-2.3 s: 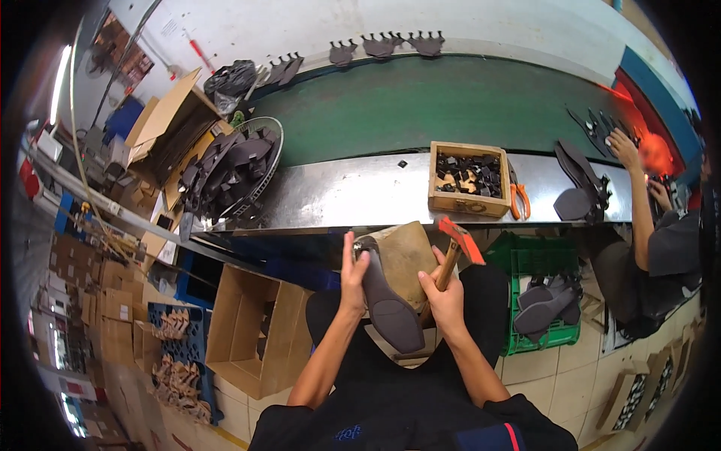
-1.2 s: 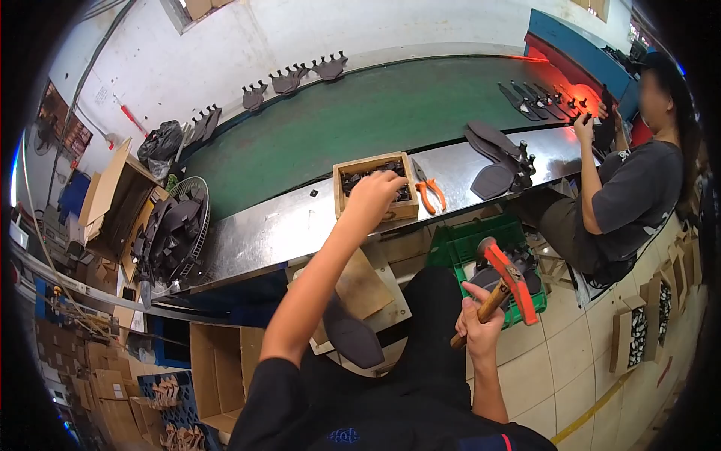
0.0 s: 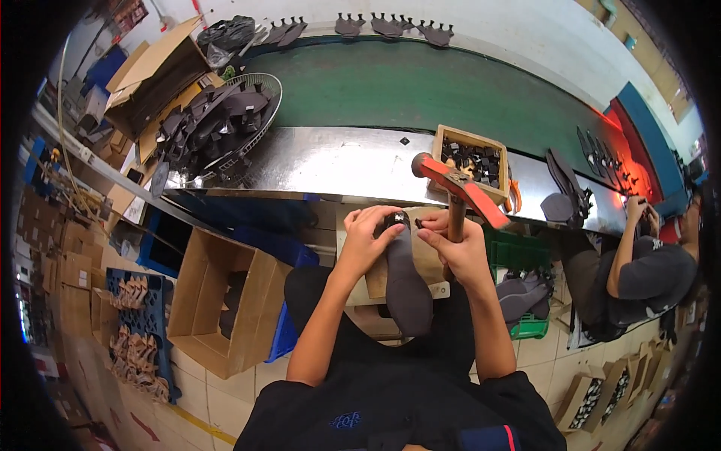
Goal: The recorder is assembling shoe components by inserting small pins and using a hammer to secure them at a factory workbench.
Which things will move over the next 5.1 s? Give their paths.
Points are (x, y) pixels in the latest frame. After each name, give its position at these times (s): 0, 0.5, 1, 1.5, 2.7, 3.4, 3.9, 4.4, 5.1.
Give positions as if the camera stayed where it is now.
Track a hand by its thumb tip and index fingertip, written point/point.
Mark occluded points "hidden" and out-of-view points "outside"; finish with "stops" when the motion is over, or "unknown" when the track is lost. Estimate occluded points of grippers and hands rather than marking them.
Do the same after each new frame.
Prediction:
red-headed hammer with wooden handle: (456, 203) (404, 219) (412, 217) (393, 228) (420, 210) (400, 225) (433, 225) (428, 243) (450, 249)
dark high-heel shoe sole: (404, 276) (410, 288) (412, 287) (412, 292) (411, 287) (412, 293) (409, 286) (412, 289) (415, 292)
small black heel tip with pin: (419, 223) (410, 225) (401, 227) hidden (402, 223) (400, 225) (399, 226) (399, 230) (399, 235)
left hand: (399, 228)/(391, 208) (398, 238)/(392, 225) (400, 238)/(393, 227) (399, 237)/(399, 218) (399, 236)/(397, 221) (402, 237)/(396, 224) (403, 237)/(404, 225) (403, 242)/(390, 202) (399, 244)/(396, 223)
right hand: (423, 233)/(424, 229) (411, 238)/(411, 221) (413, 237)/(414, 224) (414, 236)/(405, 224) (413, 226)/(412, 217) (414, 238)/(405, 220) (436, 264)/(441, 227) (438, 276)/(441, 242) (455, 276)/(456, 243)

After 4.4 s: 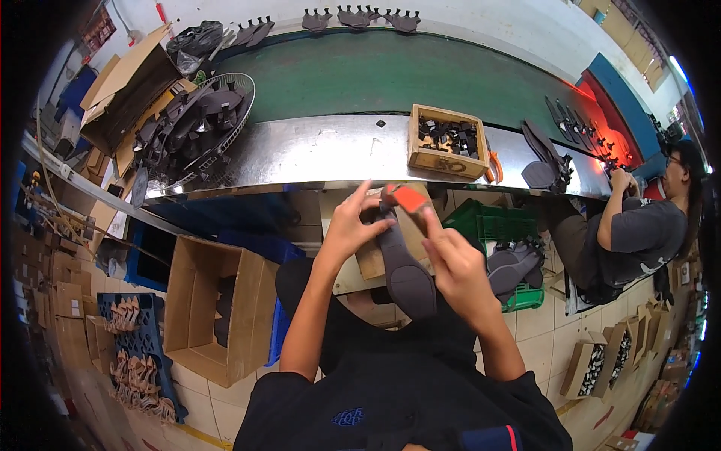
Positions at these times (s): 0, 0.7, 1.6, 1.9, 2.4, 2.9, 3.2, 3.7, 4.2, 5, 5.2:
red-headed hammer with wooden handle: (417, 214) (440, 218) (421, 235) stops
dark high-heel shoe sole: (404, 268) (408, 271) (471, 382) (488, 386) (493, 387) (483, 398) (478, 398) (474, 396) (464, 389) (479, 346) (495, 287)
small black heel tip with pin: (384, 209) (385, 215) (479, 327) (499, 335) (504, 336) (493, 349) (486, 348) (481, 348) (464, 345) hidden hidden
left hand: (389, 222)/(372, 183) (385, 223)/(380, 202) (484, 347)/(488, 361) (496, 355)/(496, 367) (507, 353)/(496, 360) (491, 371)/(494, 381) (487, 371)/(490, 381) (479, 364)/(488, 372) (470, 354)/(471, 362) (473, 331)/(467, 300) (460, 319)/(455, 295)
right hand: (431, 248)/(430, 212) (448, 246)/(446, 211) (508, 311)/(464, 337) (525, 317)/(491, 342) (526, 335)/(495, 337) (519, 347)/(483, 352) (509, 347)/(479, 352) (500, 348)/(471, 340) (477, 344)/(458, 333) (513, 302)/(502, 289) (548, 258)/(543, 248)

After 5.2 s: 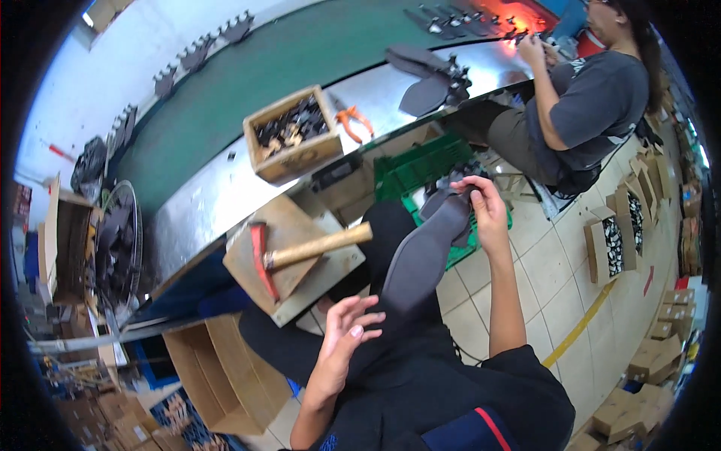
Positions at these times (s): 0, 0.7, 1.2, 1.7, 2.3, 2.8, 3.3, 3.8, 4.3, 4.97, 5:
red-headed hammer with wooden handle: (295, 254) (295, 254) (280, 256) (426, 220) (454, 206) (422, 194) (338, 238) (265, 178) (259, 196) (254, 216) (253, 217)
dark high-heel shoe sole: (426, 250) (455, 188) stops
dark high-heel shoe sole: (420, 60) (422, 40) (270, 323) (303, 281) (297, 283) (297, 283) (297, 283) (305, 279) (314, 274) (308, 275) (309, 277)
small black heel tip with pin: hidden hidden hidden hidden hidden (285, 122) (262, 310) (253, 229) (257, 228) (256, 233) (256, 234)
left hand: (359, 326)/(359, 294) (361, 288)/(359, 266) (244, 283)/(217, 253) (266, 225)/(229, 220) (283, 138)/(286, 134) (279, 133)/(281, 128) (258, 309)/(251, 302) (272, 232)/(250, 222) (276, 235)/(264, 232) (271, 236)/(260, 226) (269, 236)/(259, 224)
right hand: (475, 189)/(465, 180) (425, 46)/(426, 38) (284, 260)/(269, 204) (403, 243)/(412, 249) (428, 222)/(428, 242) (395, 218)/(390, 213) (267, 326)/(263, 298) (260, 229)/(261, 221) (263, 228)/(261, 223) (269, 230)/(257, 220) (268, 231)/(255, 220)

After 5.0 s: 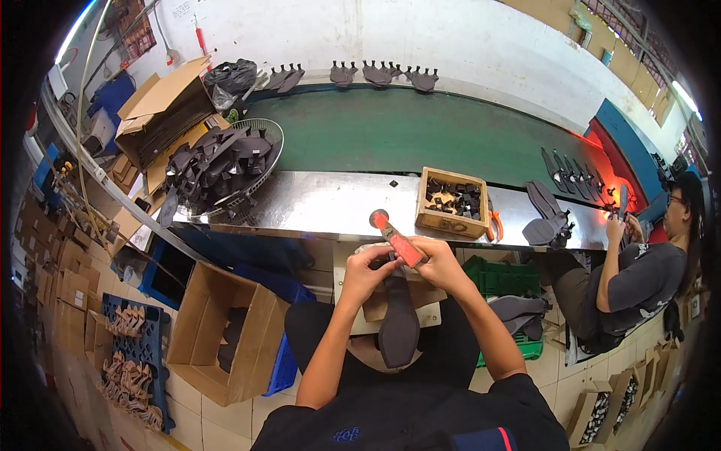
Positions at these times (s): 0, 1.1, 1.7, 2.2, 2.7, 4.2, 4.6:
red-headed hammer with wooden handle: (400, 242) (421, 264) (419, 272) (409, 280) stops
dark high-heel shoe sole: (399, 312) (399, 317) (402, 320) (404, 395) (397, 425) (231, 156) (218, 145)
dark high-heel shoe sole: (546, 197) (546, 197) (546, 197) (546, 197) (546, 197) (546, 194) (433, 192)
small black heel tip with pin: (392, 256) hidden hidden (413, 346) (435, 388) hidden hidden
left hand: (397, 264)/(393, 250) (393, 271)/(386, 243) (396, 284)/(390, 246) (412, 363)/(404, 365) (428, 398)/(431, 424) (226, 181)/(204, 168) (412, 245)/(402, 180)
right hand: (404, 259)/(399, 246) (430, 294)/(432, 261) (432, 300)/(434, 277) (432, 293)/(420, 274) (444, 399)/(426, 381) (547, 213)/(551, 211) (454, 233)/(437, 220)

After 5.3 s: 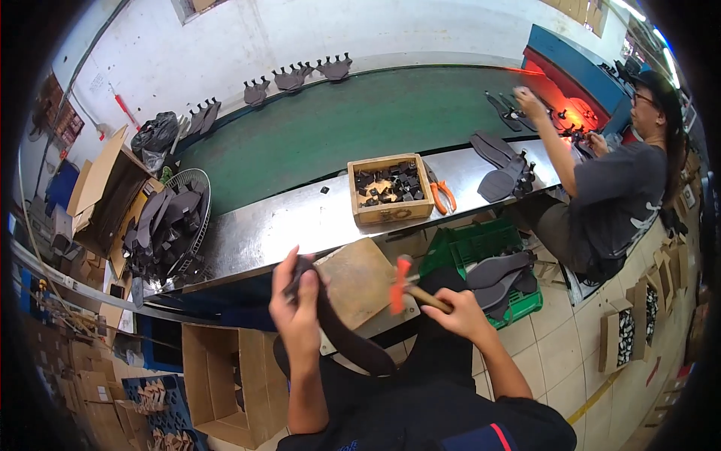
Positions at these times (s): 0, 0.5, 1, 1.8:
red-headed hammer with wooden handle: (415, 292) (523, 274) (473, 223) (348, 235)
dark high-heel shoe sole: (340, 333) (357, 304) (357, 304) (373, 311)
small black heel tip with pin: hidden hidden (410, 245) (334, 257)
left hand: (306, 274)/(295, 251) (364, 188)/(363, 179) (405, 251)/(405, 246) (342, 272)/(334, 263)
right hand: (429, 310)/(434, 298) (507, 280)/(495, 295) (455, 246)/(437, 242) (343, 261)/(340, 249)

